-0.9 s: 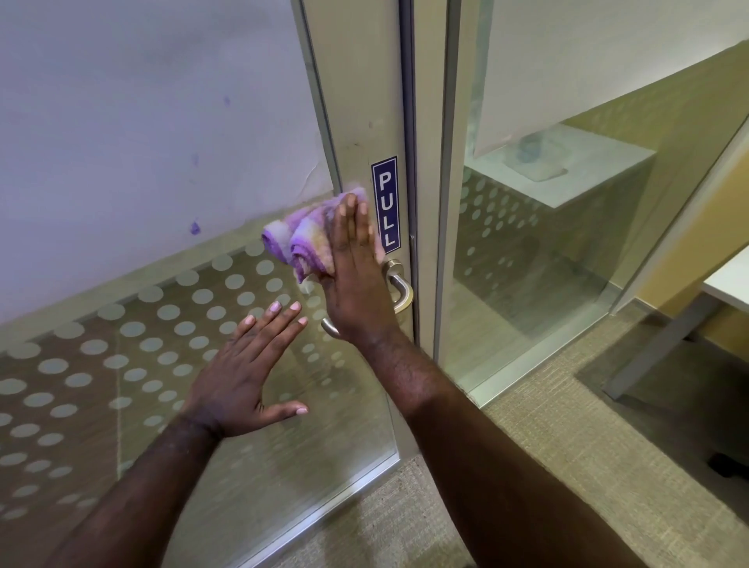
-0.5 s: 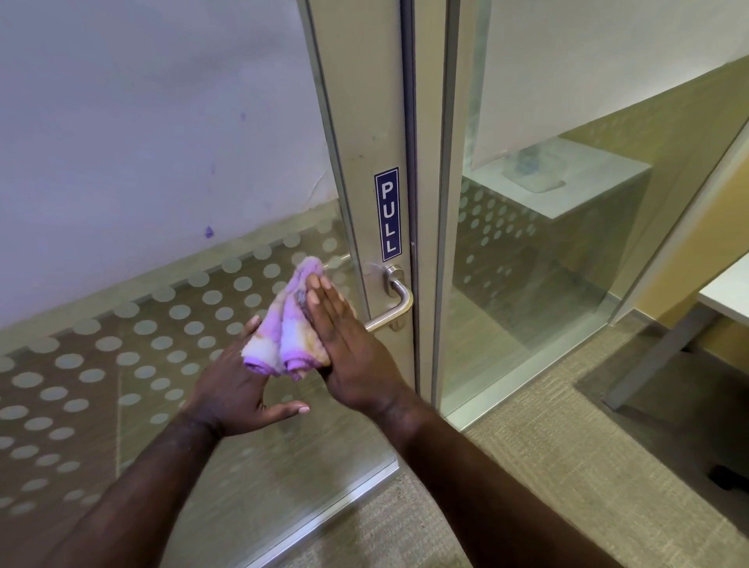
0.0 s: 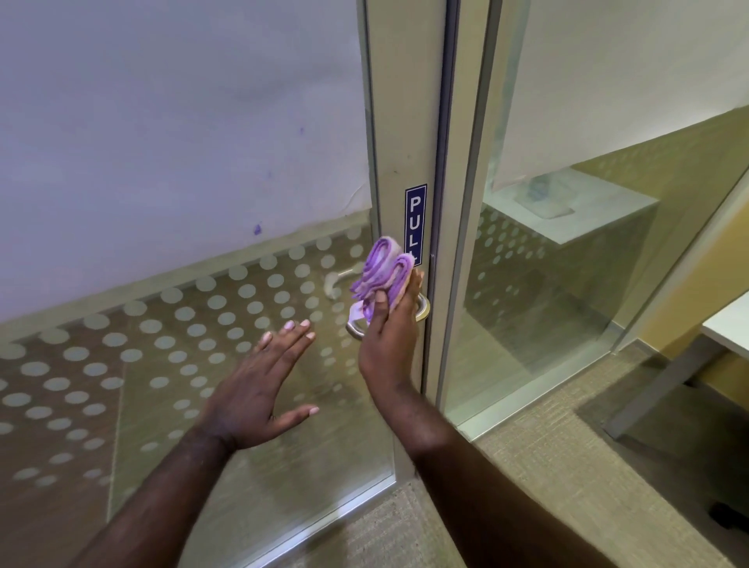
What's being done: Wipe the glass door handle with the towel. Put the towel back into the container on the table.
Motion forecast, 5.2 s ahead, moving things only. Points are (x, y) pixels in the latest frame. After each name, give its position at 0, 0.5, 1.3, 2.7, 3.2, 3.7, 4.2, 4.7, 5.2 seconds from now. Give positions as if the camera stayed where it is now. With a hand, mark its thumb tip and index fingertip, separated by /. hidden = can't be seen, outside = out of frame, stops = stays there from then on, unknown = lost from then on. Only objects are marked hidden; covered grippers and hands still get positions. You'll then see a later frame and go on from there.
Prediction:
purple tie-dye towel: (382, 276) (388, 264) (359, 240) (343, 470) (416, 489) outside outside (680, 509) outside
left hand: (318, 404)/(310, 330) (302, 404)/(290, 328) (306, 404)/(292, 327) (334, 473)/(342, 457) (402, 499)/(380, 488) (413, 563)/(418, 554) outside (681, 526)/(607, 489) outside
right hand: (380, 289)/(415, 267) (386, 271)/(387, 274) (352, 256)/(385, 225) (352, 465)/(353, 454) (436, 481)/(439, 481) (437, 548)/(426, 528) outside (717, 521)/(703, 446) outside

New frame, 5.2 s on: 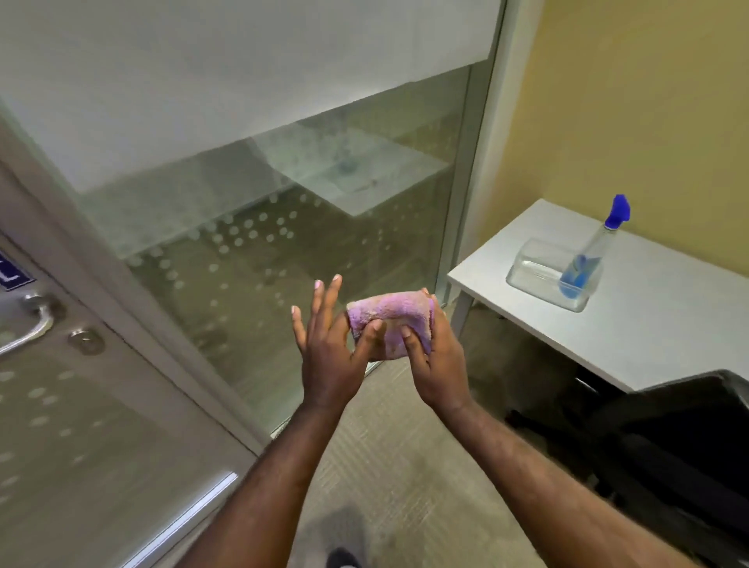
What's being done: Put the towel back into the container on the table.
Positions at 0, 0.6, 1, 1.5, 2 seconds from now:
purple tie-dye towel: (391, 322) (497, 223) (552, 224) (542, 261) (542, 264)
left hand: (378, 317)/(362, 306) (491, 212)/(486, 210) (547, 213)/(540, 214) (540, 258)/(528, 252) (542, 258)/(529, 249)
right hand: (408, 322)/(426, 288) (509, 216)/(524, 217) (565, 216)/(574, 223) (554, 260)/(554, 266) (547, 263)/(550, 274)

